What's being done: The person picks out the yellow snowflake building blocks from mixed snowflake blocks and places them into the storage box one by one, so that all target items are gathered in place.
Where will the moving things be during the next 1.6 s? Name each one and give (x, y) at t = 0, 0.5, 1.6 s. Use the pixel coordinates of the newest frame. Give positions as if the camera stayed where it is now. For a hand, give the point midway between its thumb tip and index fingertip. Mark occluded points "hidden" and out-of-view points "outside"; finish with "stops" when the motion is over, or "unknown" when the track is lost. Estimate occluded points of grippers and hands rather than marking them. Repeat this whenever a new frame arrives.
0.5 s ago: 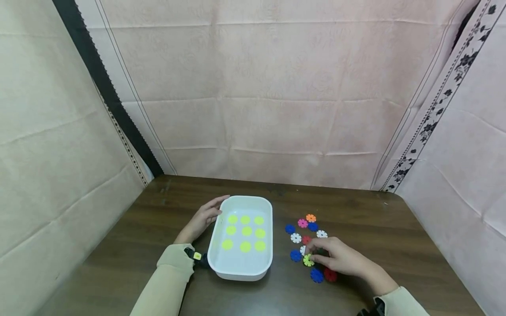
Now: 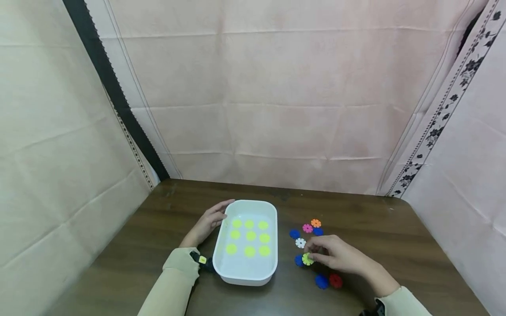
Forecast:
yellow snowflake block: (308, 259) (280, 244) (235, 261)
right hand: (305, 256) (276, 241) (232, 257)

